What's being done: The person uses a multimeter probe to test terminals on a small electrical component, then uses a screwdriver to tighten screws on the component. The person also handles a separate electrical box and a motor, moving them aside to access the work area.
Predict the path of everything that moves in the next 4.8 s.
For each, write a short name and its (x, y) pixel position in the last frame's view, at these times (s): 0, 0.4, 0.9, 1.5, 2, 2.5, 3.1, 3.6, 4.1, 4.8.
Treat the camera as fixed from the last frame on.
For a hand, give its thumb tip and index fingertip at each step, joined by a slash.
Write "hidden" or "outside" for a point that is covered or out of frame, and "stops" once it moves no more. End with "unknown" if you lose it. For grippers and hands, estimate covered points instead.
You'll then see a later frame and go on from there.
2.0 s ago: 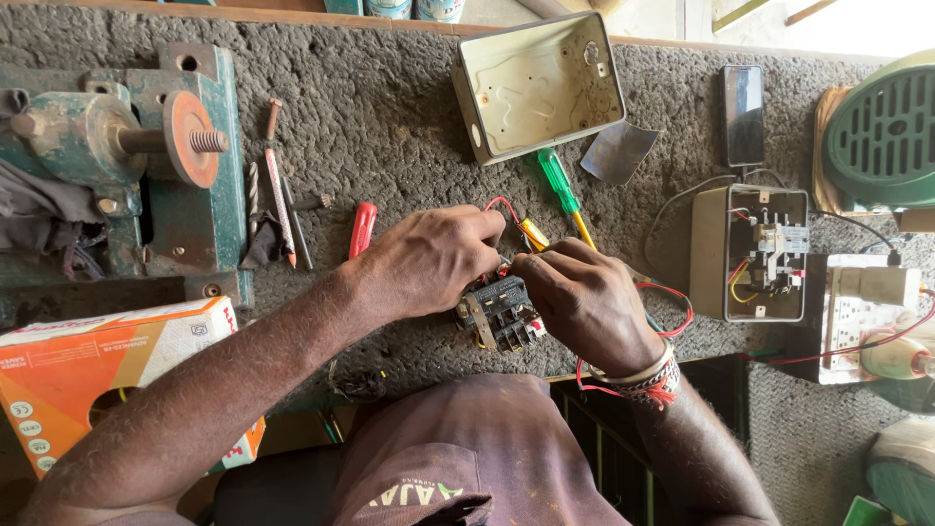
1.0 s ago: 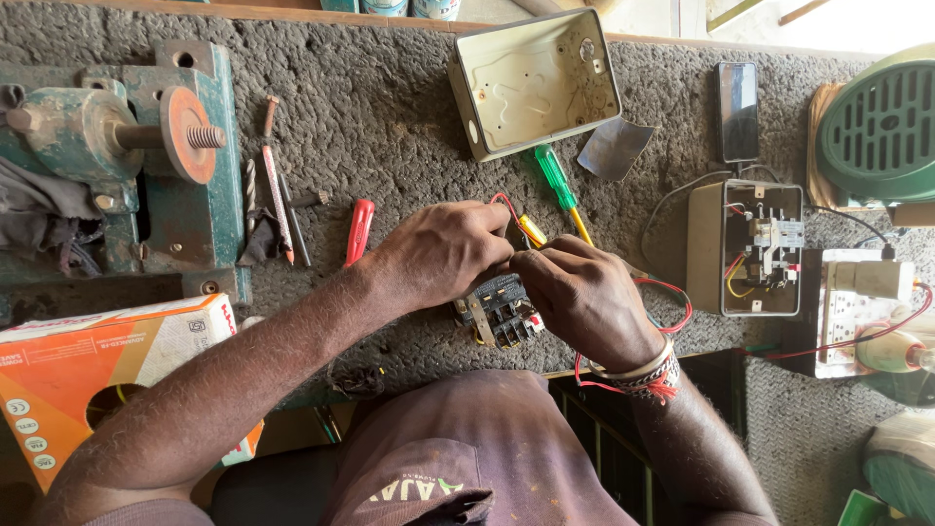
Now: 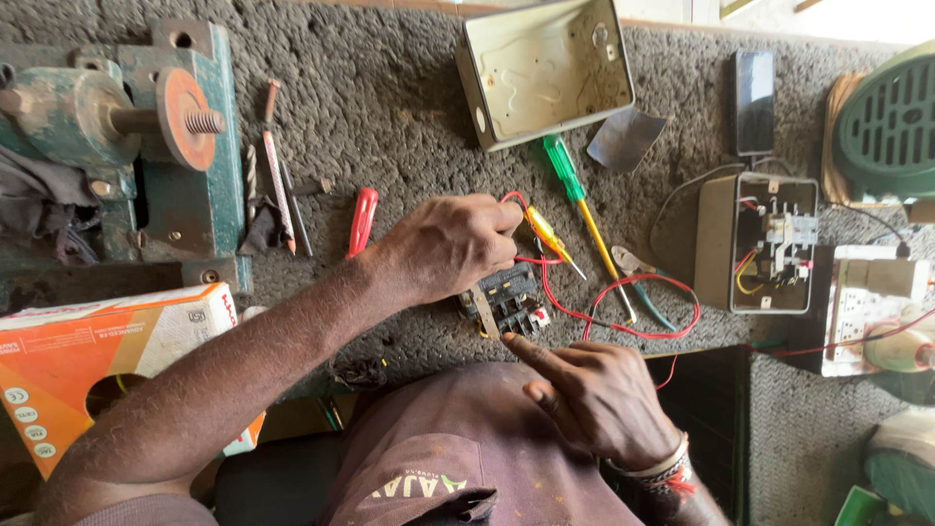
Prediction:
right hand: (525, 385)/(513, 330) (510, 401)/(504, 332) (500, 400)/(499, 329) (498, 394)/(499, 325) (497, 396)/(498, 327) (563, 355)/(559, 310) (554, 347)/(545, 306) (548, 332)/(538, 320) (550, 338)/(540, 313) (514, 366)/(495, 324)

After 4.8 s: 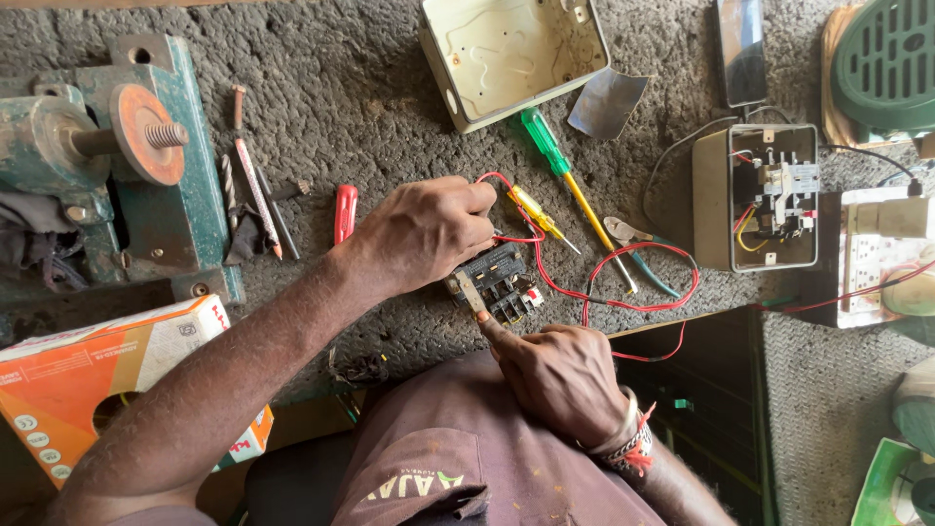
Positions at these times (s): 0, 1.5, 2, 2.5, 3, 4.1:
right hand: (504, 352)/(481, 311) (543, 334)/(534, 291) (556, 322)/(546, 286) (557, 328)/(528, 294) (542, 338)/(514, 298) (514, 357)/(479, 306)

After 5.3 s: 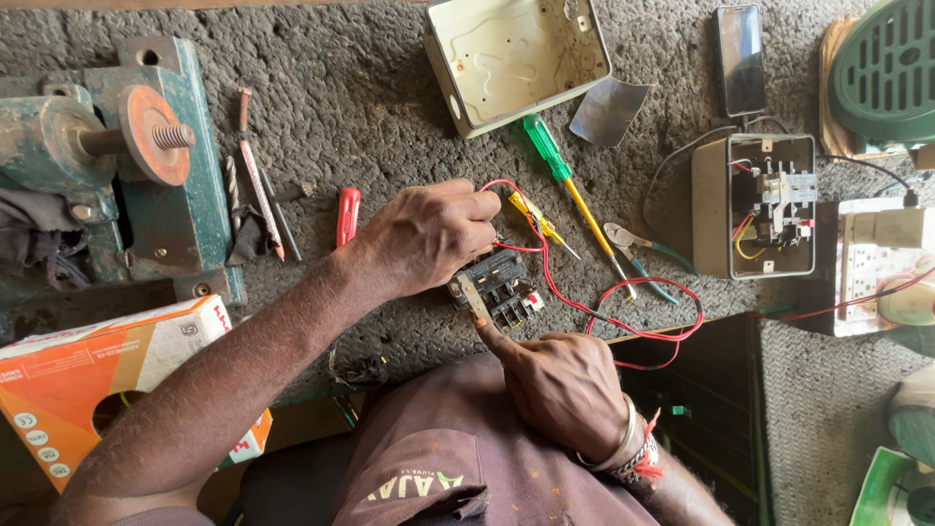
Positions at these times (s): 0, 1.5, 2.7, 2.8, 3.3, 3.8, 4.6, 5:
right hand: (515, 368)/(483, 316) (487, 347)/(480, 319) (476, 373)/(474, 314) (489, 364)/(488, 315) (560, 335)/(541, 298) (550, 338)/(532, 298) (547, 336)/(533, 293) (543, 335)/(532, 294)

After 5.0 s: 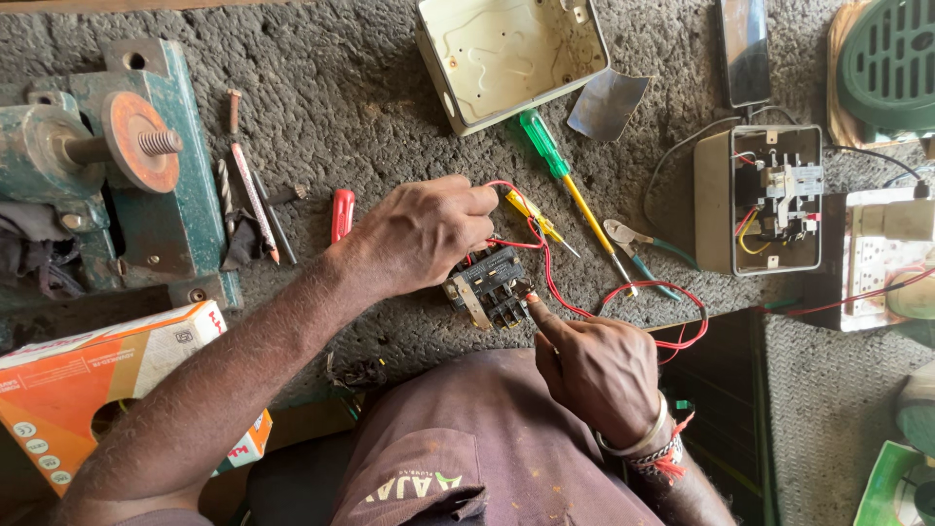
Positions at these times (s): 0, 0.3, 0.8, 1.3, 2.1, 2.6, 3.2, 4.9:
red test lead wire with orange plug: (546, 251) (547, 250) (549, 248) (580, 202) (724, 267) (743, 267) (738, 272) (695, 253)
left hand: (484, 228)/(464, 233) (478, 234)/(461, 240) (493, 237)/(474, 223) (524, 217)/(525, 204) (723, 277)/(722, 264) (723, 218)/(711, 215) (749, 215)/(734, 209) (700, 260)/(694, 267)
right hand: (543, 336)/(531, 294) (541, 337)/(532, 295) (541, 339)/(532, 294) (596, 355)/(600, 315) (775, 286)/(795, 258) (834, 286)/(843, 284) (810, 290)/(823, 286) outside

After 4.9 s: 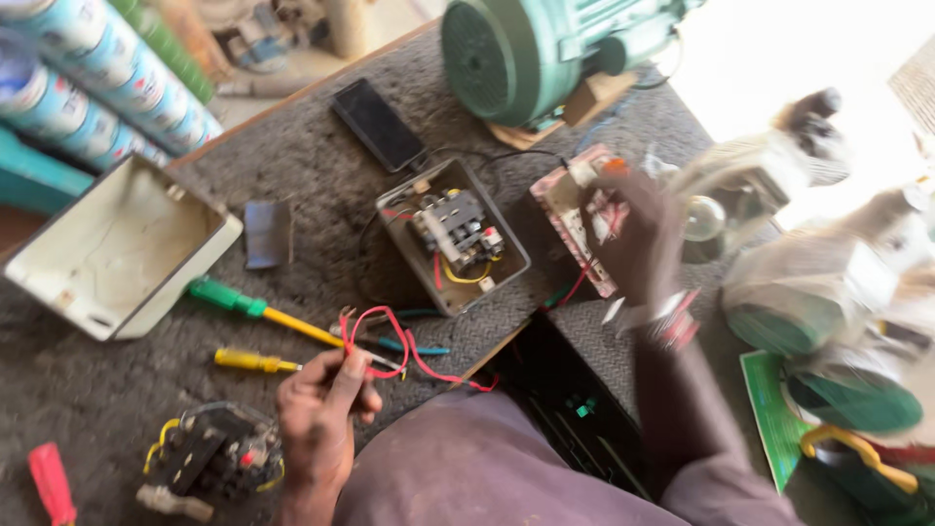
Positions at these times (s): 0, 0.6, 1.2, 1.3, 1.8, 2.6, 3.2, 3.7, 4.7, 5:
red test lead wire with orange plug: (394, 333) (369, 350) (380, 346) (378, 346) (394, 321) (377, 324) (335, 309) (330, 299) stops
left hand: (359, 356)/(371, 359) (348, 354)/(352, 359) (358, 382)/(362, 384) (356, 381)/(363, 381) (357, 345)/(357, 340) (329, 294)/(317, 277) (366, 285)/(356, 278) (445, 272)/(394, 235) (450, 281)/(404, 236) (454, 284)/(412, 227)
right hand: (583, 202)/(579, 193) (566, 168)/(576, 159) (570, 160)/(578, 162) (567, 147)/(576, 152) (534, 170)/(552, 152) (489, 413)/(488, 397) (520, 276)/(522, 233) (503, 277)/(514, 229) (493, 286)/(506, 259) (490, 284)/(506, 263)

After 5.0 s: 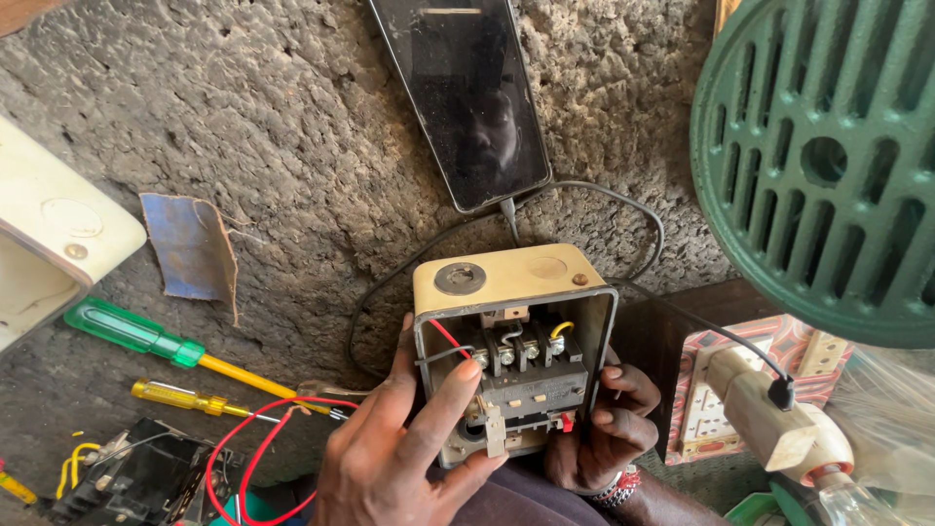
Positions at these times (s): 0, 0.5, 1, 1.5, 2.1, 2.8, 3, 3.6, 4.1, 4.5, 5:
black contactor with red button: (139, 479) (139, 479) (139, 479) (139, 479) (139, 479) (139, 479) (139, 479) (139, 479) (139, 479) (159, 500) (133, 515)
open metal starter box with wired switch: (511, 365) (515, 365) (518, 358) (521, 353) (566, 389) (550, 432) (539, 433) (523, 445) stops
left hand: (499, 459)/(468, 359) (482, 445)/(448, 307) (487, 434)/(448, 328) (478, 420)/(478, 318) (517, 425)/(510, 325) (522, 450)/(506, 355) (514, 445)/(499, 361) outside outside outside outside
right hand: (560, 406)/(606, 414) (558, 412)/(599, 413) (560, 404)/(598, 410) (572, 393)/(621, 403) (590, 423)/(686, 420) (580, 468)/(723, 412) (584, 473)/(715, 414) (616, 482)/(683, 444) outside outside outside

